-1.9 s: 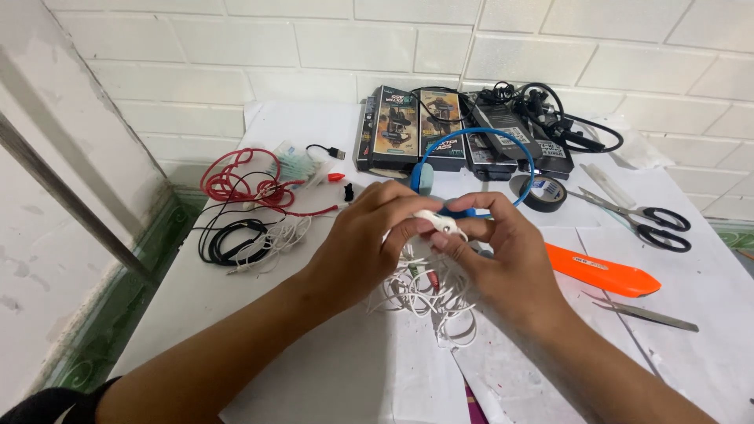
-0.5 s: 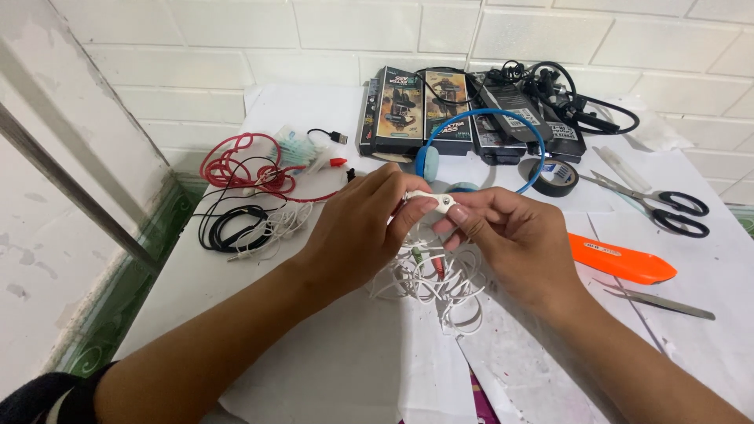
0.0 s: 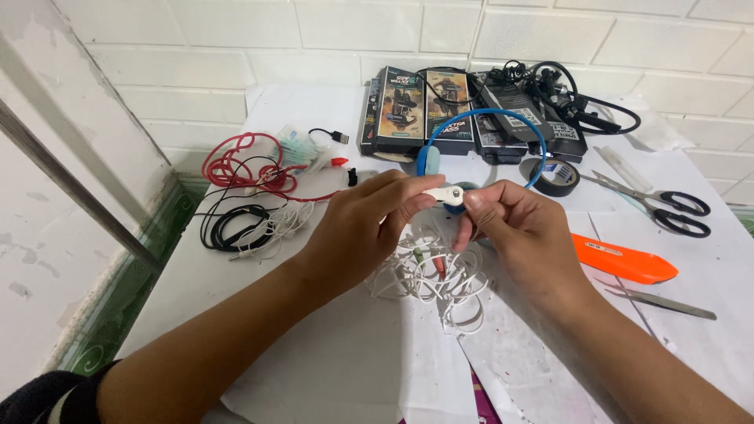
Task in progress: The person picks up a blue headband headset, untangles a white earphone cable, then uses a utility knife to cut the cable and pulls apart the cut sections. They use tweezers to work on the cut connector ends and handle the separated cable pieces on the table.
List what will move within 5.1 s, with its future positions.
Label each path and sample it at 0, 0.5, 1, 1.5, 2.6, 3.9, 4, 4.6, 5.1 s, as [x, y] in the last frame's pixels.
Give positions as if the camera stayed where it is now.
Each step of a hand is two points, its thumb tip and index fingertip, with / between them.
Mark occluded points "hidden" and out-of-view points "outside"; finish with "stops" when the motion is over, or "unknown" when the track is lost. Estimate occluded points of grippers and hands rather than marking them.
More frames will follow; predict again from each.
tangled white cable with inline control: [431, 266] [431, 267] [432, 267] [436, 265] [435, 268] [423, 263] [418, 252] [425, 218] [419, 228]
left hand: [421, 199]/[441, 179] [430, 205]/[443, 185] [437, 208]/[447, 198] [437, 211]/[440, 203] [436, 215]/[437, 206] [431, 311]/[422, 288] [427, 296]/[419, 273] [418, 248]/[415, 236] [475, 290]/[471, 265]
right hand: [468, 195]/[460, 213] [475, 189]/[462, 214] [472, 187]/[455, 217] [464, 195]/[456, 217] [461, 198]/[453, 216] [440, 256]/[441, 227] [443, 248]/[444, 220] [500, 217]/[497, 201] [518, 238]/[527, 217]

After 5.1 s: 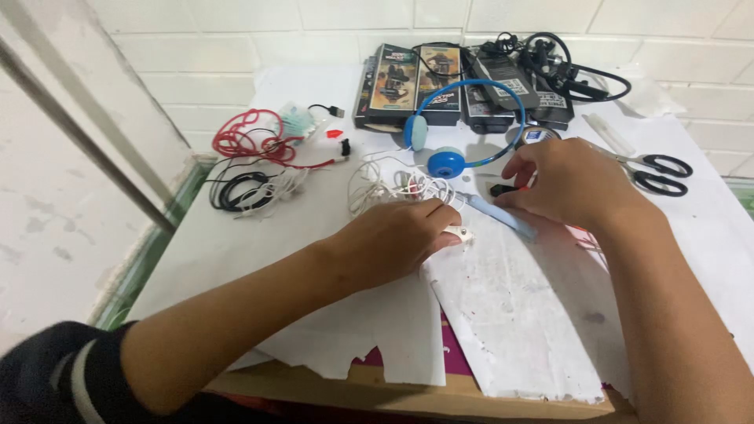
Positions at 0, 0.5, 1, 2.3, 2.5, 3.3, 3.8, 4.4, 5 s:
orange utility knife: [509, 192] [553, 211] [519, 225] [524, 239] [523, 239] [535, 234] [535, 235] [533, 238] [533, 241]
left hand: [455, 246]/[453, 225] [453, 245]/[456, 226] [441, 244]/[444, 233] [437, 244]/[439, 231] stops
right hand: [498, 199]/[510, 181] [522, 211]/[535, 201] [486, 228]/[490, 212] [508, 252]/[471, 245] [508, 253]/[471, 245] [504, 252]/[472, 245] [503, 252]/[470, 241] [505, 255]/[470, 243] [508, 257]/[473, 245]

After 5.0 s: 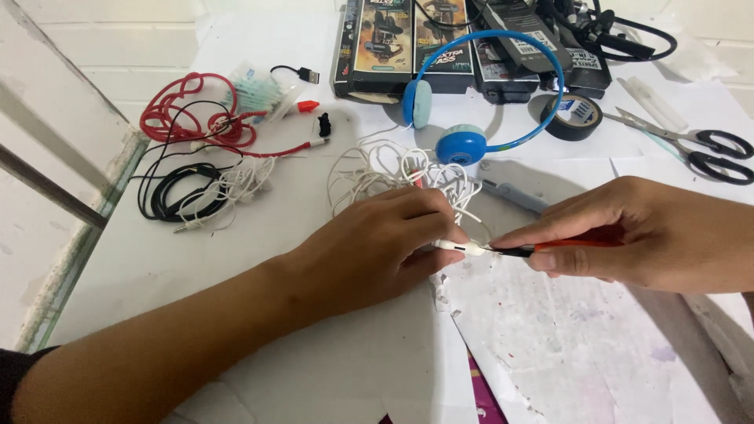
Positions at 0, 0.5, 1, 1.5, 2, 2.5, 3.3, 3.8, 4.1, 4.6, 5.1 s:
tangled white cable with inline control: [405, 180] [406, 180] [406, 181] [405, 181] [403, 178] [400, 175] stops
orange utility knife: [571, 245] [571, 246] [569, 245] [571, 239] [514, 242] [495, 238] [496, 229] [496, 236] [493, 237] [549, 253] [547, 256]
left hand: [455, 259]/[454, 243] [454, 258]/[456, 240] [455, 256]/[457, 239] [453, 255]/[451, 239] [453, 254]/[459, 238] [452, 251]/[463, 238] [455, 248]/[466, 233] [453, 248]/[465, 232] [454, 247]/[462, 231] [456, 246]/[468, 225] [456, 247]/[470, 226]
right hand: [540, 266]/[491, 248] [537, 270]/[488, 249] [533, 266]/[486, 245] [533, 255]/[485, 247] [537, 254]/[488, 230] [522, 251]/[483, 232] [529, 242]/[492, 217] [539, 259]/[495, 228] [542, 265]/[491, 230] [526, 271]/[485, 232] [511, 269]/[485, 236]

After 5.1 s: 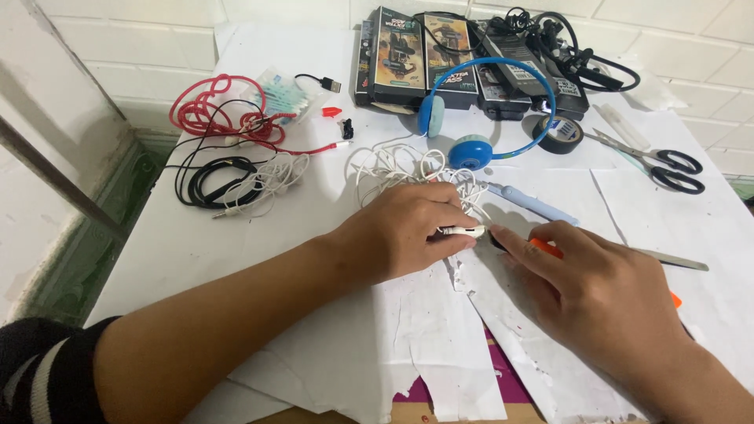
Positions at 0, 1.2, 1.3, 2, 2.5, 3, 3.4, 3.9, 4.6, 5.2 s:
orange utility knife: [549, 249] [568, 234] [569, 236] [567, 236] [570, 239] [565, 241] [555, 257] [552, 248] [542, 245] [509, 247]

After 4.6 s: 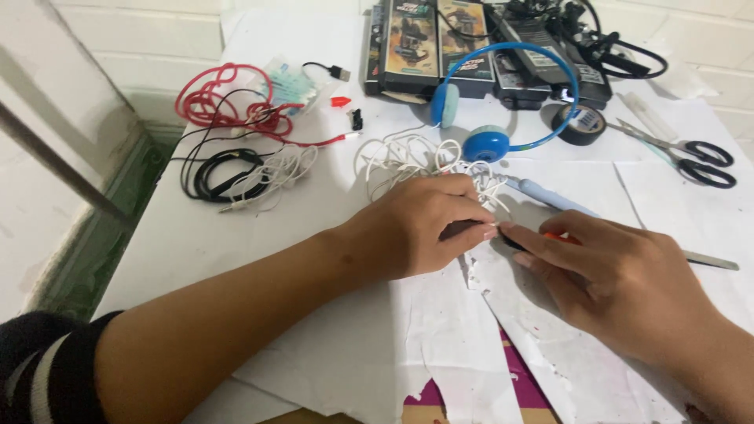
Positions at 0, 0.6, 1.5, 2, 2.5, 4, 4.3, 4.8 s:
tangled white cable with inline control: [430, 166] [432, 164] [437, 166] [437, 166] [438, 165] [455, 167] [459, 166] [477, 189]
orange utility knife: [563, 241] [527, 243] [551, 262] [549, 263] [548, 264] [557, 278] [551, 277] [614, 274]
white plastic casing half: hidden hidden hidden hidden [484, 248] [484, 248] [486, 246] [497, 266]
left hand: [491, 233]/[499, 227] [489, 226]/[488, 233] [486, 221]/[467, 235] [489, 229]/[482, 230] [481, 227]/[473, 239] [486, 217]/[498, 199] [484, 216]/[495, 198] [497, 225]/[513, 181]
right hand: [532, 265]/[506, 227] [531, 262]/[508, 223] [525, 264]/[508, 231] [514, 269]/[511, 229] [521, 273]/[509, 233] [523, 274]/[510, 257] [526, 274]/[495, 256] [540, 257]/[544, 240]

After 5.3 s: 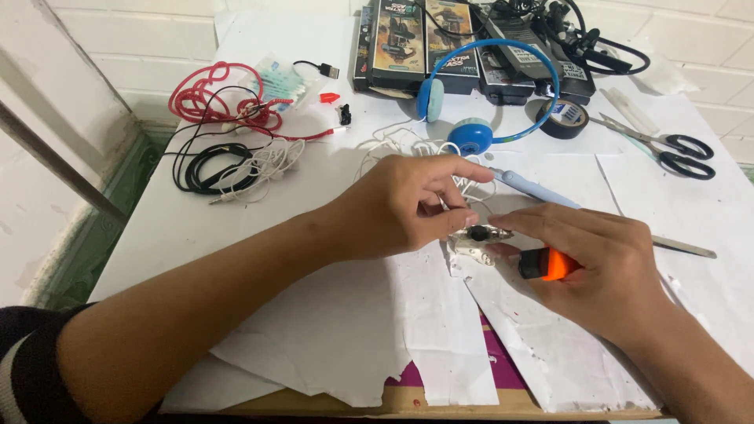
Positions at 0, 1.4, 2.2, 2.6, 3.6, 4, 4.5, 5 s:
tangled white cable with inline control: [455, 188] [456, 169] [455, 165] [447, 165] [467, 167] [464, 169] stops
orange utility knife: [557, 264] [536, 253] [602, 136] [576, 154] [602, 104] [590, 91] [573, 92] [565, 158]
left hand: [474, 223]/[493, 182] [461, 229]/[466, 223] [463, 234]/[463, 228] [462, 239]/[466, 229] [473, 230]/[474, 226] [471, 231]/[472, 226] [470, 230]/[474, 224] [464, 228]/[474, 220]
right hand: [489, 255]/[498, 225] [494, 249]/[485, 223] [549, 139]/[575, 149] [527, 154]/[549, 143] [594, 134]/[597, 81] [596, 106]/[585, 57] [570, 133]/[592, 43] [557, 168]/[517, 125]

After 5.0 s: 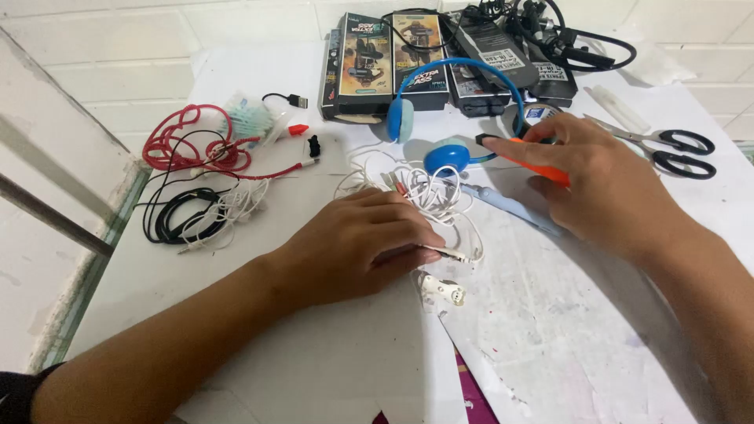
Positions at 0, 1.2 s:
orange utility knife: [544, 168] [568, 182]
left hand: [433, 257]/[444, 248] [426, 245]/[448, 227]
right hand: [538, 179]/[490, 138] [518, 203]/[498, 160]

